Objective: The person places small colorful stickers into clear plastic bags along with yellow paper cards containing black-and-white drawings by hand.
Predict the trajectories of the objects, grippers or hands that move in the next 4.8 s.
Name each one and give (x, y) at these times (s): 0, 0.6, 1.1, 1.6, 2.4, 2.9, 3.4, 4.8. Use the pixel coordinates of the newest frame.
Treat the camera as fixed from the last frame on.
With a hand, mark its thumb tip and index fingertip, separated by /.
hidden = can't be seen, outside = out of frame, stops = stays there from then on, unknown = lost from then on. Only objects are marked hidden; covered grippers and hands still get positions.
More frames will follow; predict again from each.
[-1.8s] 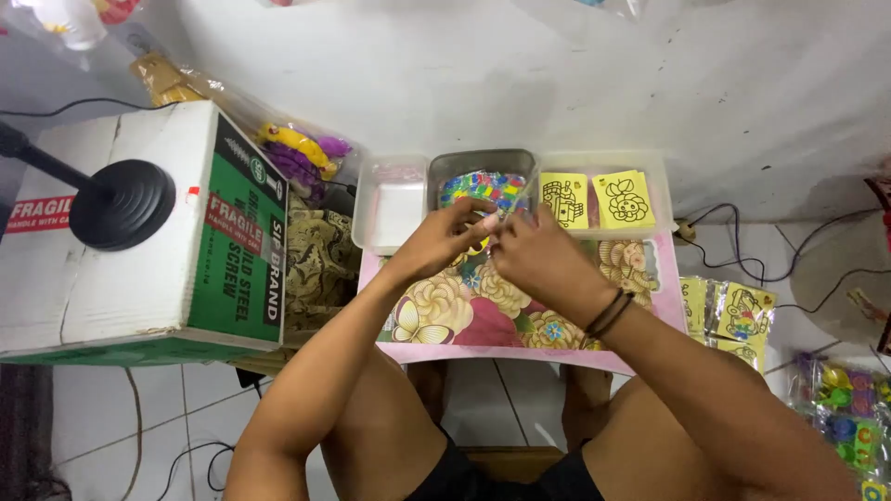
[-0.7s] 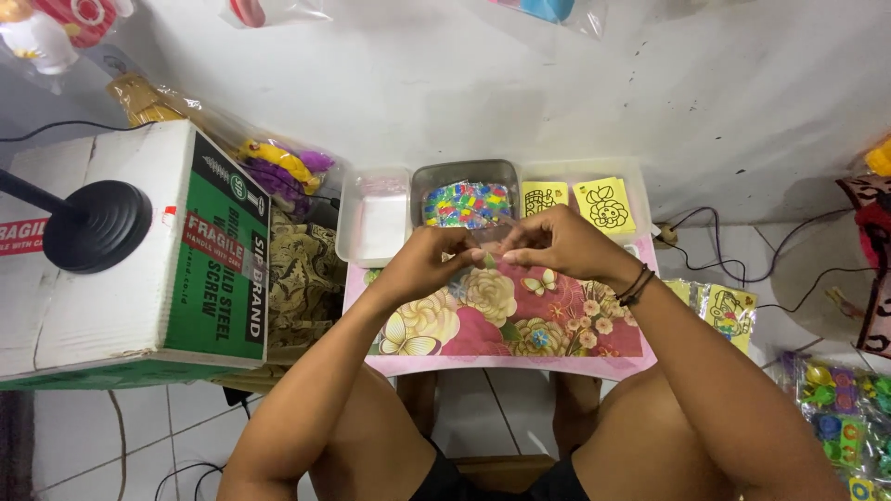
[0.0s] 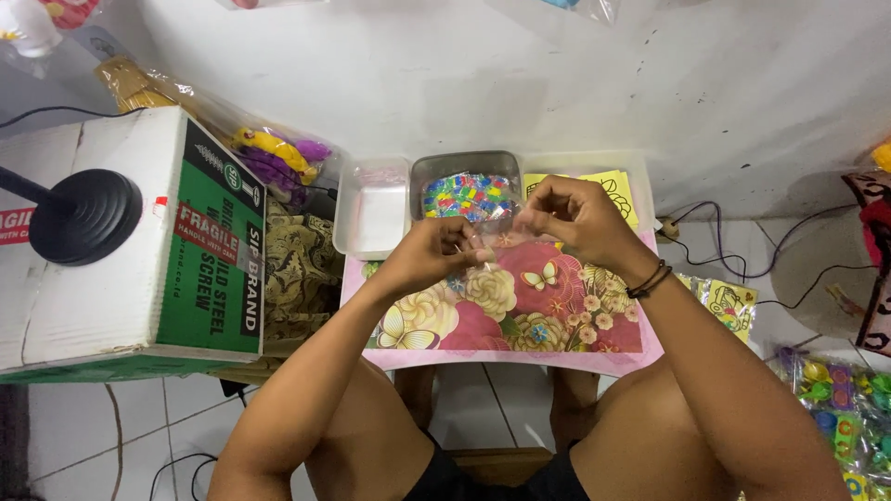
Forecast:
yellow card with flower drawing: (611, 195) (611, 195) (611, 195) (603, 196) (605, 183) (598, 188) (587, 197) (528, 211)
left hand: (486, 258)/(480, 250) (487, 247)/(484, 241) (471, 249)/(471, 229) (470, 249)/(468, 228) (465, 249)/(464, 228) (464, 249)/(463, 227) (470, 248)/(469, 227) (478, 246)/(477, 232)
right hand: (523, 218)/(531, 216) (529, 203)/(533, 227) (572, 178)/(574, 175) (599, 224)/(618, 212) (599, 215)/(613, 213) (623, 197)/(626, 191) (640, 183)/(603, 167) (562, 194)/(561, 163)

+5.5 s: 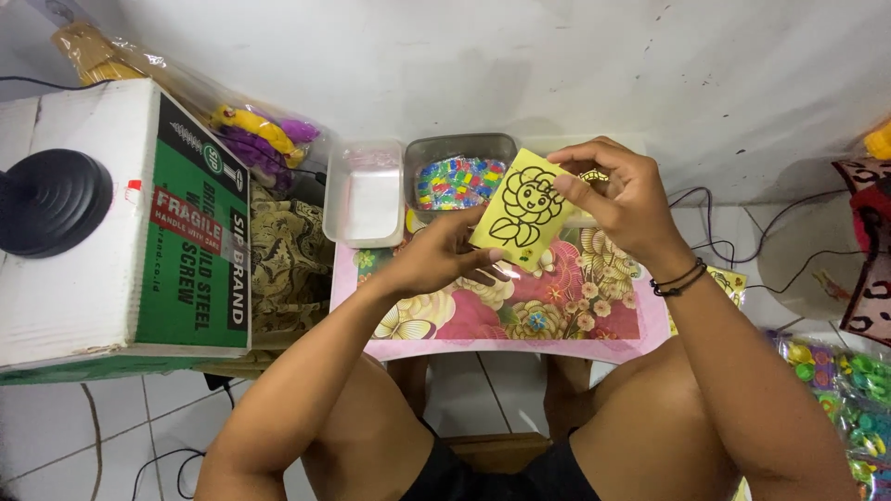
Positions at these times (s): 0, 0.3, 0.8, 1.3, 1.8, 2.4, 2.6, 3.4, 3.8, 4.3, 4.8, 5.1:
clear plastic bag: (498, 245) (504, 242) (509, 233) (502, 235) (487, 202) (428, 172) (417, 170) (397, 165) (406, 168) (439, 201) (482, 240) (488, 241)
yellow card with flower drawing: (526, 209) (522, 222) (513, 230) (495, 252) (474, 219) (407, 187) (398, 187) (383, 184) (390, 187) (419, 217) (463, 250) (469, 255)
small colorful sticker packet: hidden hidden hidden hidden hidden hidden hidden hidden hidden (507, 167) (530, 219) (519, 237)
left hand: (499, 254)/(511, 224) (499, 253)/(512, 218) (495, 240)/(502, 218) (493, 239)/(498, 214) (460, 242)/(467, 196) (397, 211)/(397, 168) (387, 211)/(384, 171) (375, 207)/(373, 170) (381, 214)/(379, 173) (407, 238)/(411, 197) (441, 262)/(457, 229) (449, 262)/(469, 237)
right hand: (550, 180)/(552, 157) (553, 189)/(541, 168) (546, 200)/(538, 184) (534, 232)/(517, 206) (533, 194)/(534, 196) (510, 195)/(498, 175) (497, 204)/(487, 195) (450, 169)/(452, 178) (455, 164)/(460, 167) (528, 161)/(516, 151) (556, 206)/(543, 189) (543, 227)/(536, 205)

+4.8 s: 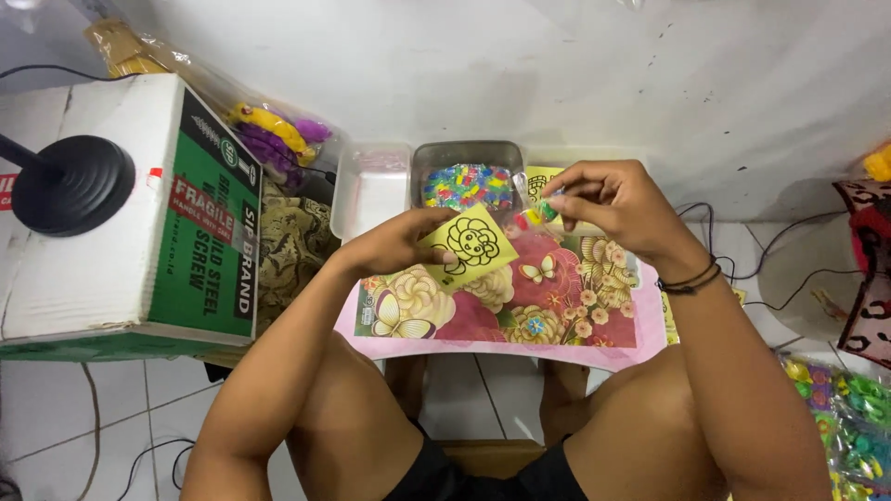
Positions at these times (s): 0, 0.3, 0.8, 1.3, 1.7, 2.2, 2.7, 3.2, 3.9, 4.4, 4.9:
clear plastic bag: (487, 237) (493, 238) (494, 238) (493, 231) (489, 218) (492, 220) (494, 221) (493, 221) (491, 217) stops
yellow card with flower drawing: (468, 246) (474, 250) (476, 248) (477, 243) (477, 232) (480, 234) (482, 235) (481, 234) (482, 231) stops
small colorful sticker packet: (535, 216) (523, 234) (511, 243) (509, 233) (504, 233) (503, 240) (504, 244) (502, 250) (493, 231) (479, 218) (474, 222)
left hand: (446, 256)/(463, 226) (454, 257)/(474, 234) (459, 255)/(477, 234) (457, 246)/(472, 222) (459, 239)/(472, 209) (466, 240)/(477, 207) (472, 242)/(483, 209) (469, 242)/(479, 210) (475, 244)/(482, 209) (464, 237)/(473, 207) (469, 238)/(477, 206)
right hand: (560, 204)/(547, 188) (547, 224)/(540, 202) (528, 231)/(531, 216) (527, 214)/(528, 214) (546, 170)/(525, 197) (522, 220)/(518, 209) (516, 239)/(519, 221) (519, 235)/(516, 226) (507, 224)/(510, 194) (502, 216)/(502, 206) (502, 211)/(500, 196)

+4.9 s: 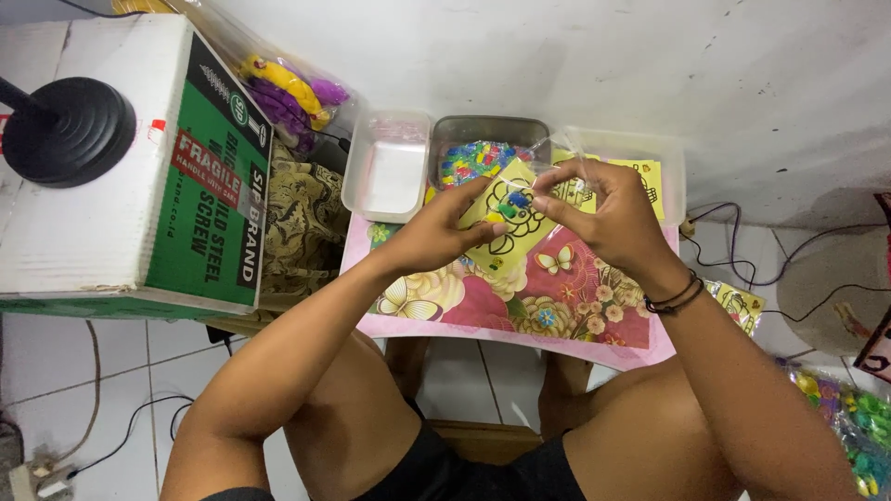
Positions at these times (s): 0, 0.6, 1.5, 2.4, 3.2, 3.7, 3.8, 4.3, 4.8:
clear plastic bag: (521, 203) (520, 204) (515, 205) (457, 136) (448, 148) (457, 155) (458, 156) (465, 157) (468, 158)
yellow card with flower drawing: (508, 217) (508, 219) (501, 221) (442, 156) (435, 165) (442, 171) (443, 172) (449, 174) (455, 175)
small colorful sticker packet: (507, 210) (493, 214) (483, 225) (421, 167) (416, 176) (422, 182) (423, 183) (429, 183) (434, 186)
left hand: (500, 227)/(510, 193) (494, 240)/(501, 192) (481, 255)/(488, 187) (443, 199)/(436, 131) (431, 205)/(424, 137) (434, 208)/(431, 141) (434, 210)/(433, 141) (442, 213)/(439, 139) (446, 217)/(442, 144)
right hand: (540, 202)/(539, 185) (535, 201)/(531, 198) (533, 202)/(527, 211) (563, 154)/(558, 147) (471, 238)/(460, 230) (473, 239)/(469, 237) (472, 238)/(471, 239) (474, 230)/(476, 236) (524, 169)/(528, 159)

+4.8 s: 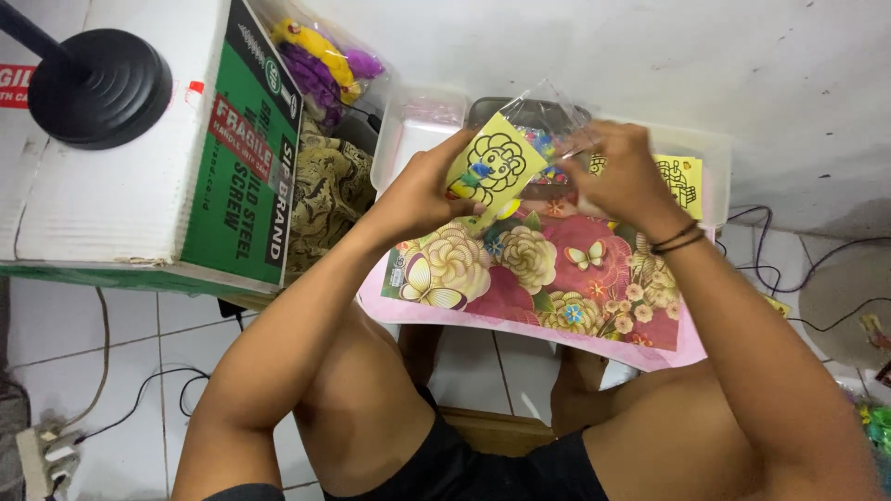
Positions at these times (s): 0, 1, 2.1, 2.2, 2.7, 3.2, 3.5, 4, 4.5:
clear plastic bag: (510, 153) (553, 232) (557, 201) (560, 202) (559, 178) (571, 220) (566, 225) (579, 209) (576, 197)
yellow card with flower drawing: (494, 170) (530, 245) (541, 218) (546, 219) (548, 200) (570, 240) (565, 246) (577, 232) (571, 217)
small colorful sticker packet: (471, 180) (525, 231) (527, 212) (530, 214) (524, 217) (555, 255) (549, 261) (556, 247) (553, 231)
left hand: (481, 214)/(482, 136) (518, 251)/(537, 216) (533, 226)/(536, 198) (539, 232)/(539, 199) (518, 196)/(528, 175) (527, 198)/(521, 183) (519, 182)/(521, 186) (525, 202)/(521, 121) (527, 198)/(534, 151)
right hand: (562, 168)/(567, 157) (600, 242)/(587, 220) (609, 209)/(605, 208) (614, 198)/(614, 199) (640, 165)/(648, 113) (611, 202)/(623, 123) (609, 206)/(616, 132) (626, 184)/(657, 154) (613, 195)/(617, 154)

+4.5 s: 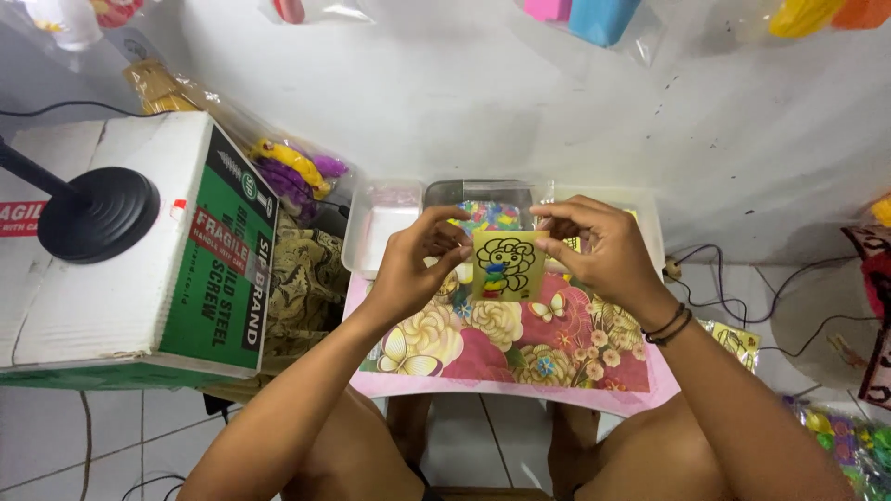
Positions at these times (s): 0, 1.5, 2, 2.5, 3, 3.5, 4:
clear plastic bag: (508, 248) (511, 251) (492, 248) (494, 255) (504, 266) (509, 262) (530, 245)
yellow card with flower drawing: (507, 264) (514, 253) (492, 251) (495, 257) (504, 269) (509, 264) (530, 245)
small colorful sticker packet: (494, 278) (503, 262) (491, 263) (480, 263) (491, 286) (498, 283) (517, 260)
left hand: (469, 253)/(468, 214) (466, 246)/(456, 216) (461, 236)/(446, 206) (462, 237)/(455, 210) (459, 231)/(457, 234) (473, 254)/(466, 239) (469, 270)/(476, 257)
right hand: (538, 243)/(533, 210) (545, 234)/(538, 235) (539, 245)/(531, 242) (537, 241)/(531, 237) (544, 234)/(537, 241) (542, 237)/(537, 202) (551, 242)/(543, 228)

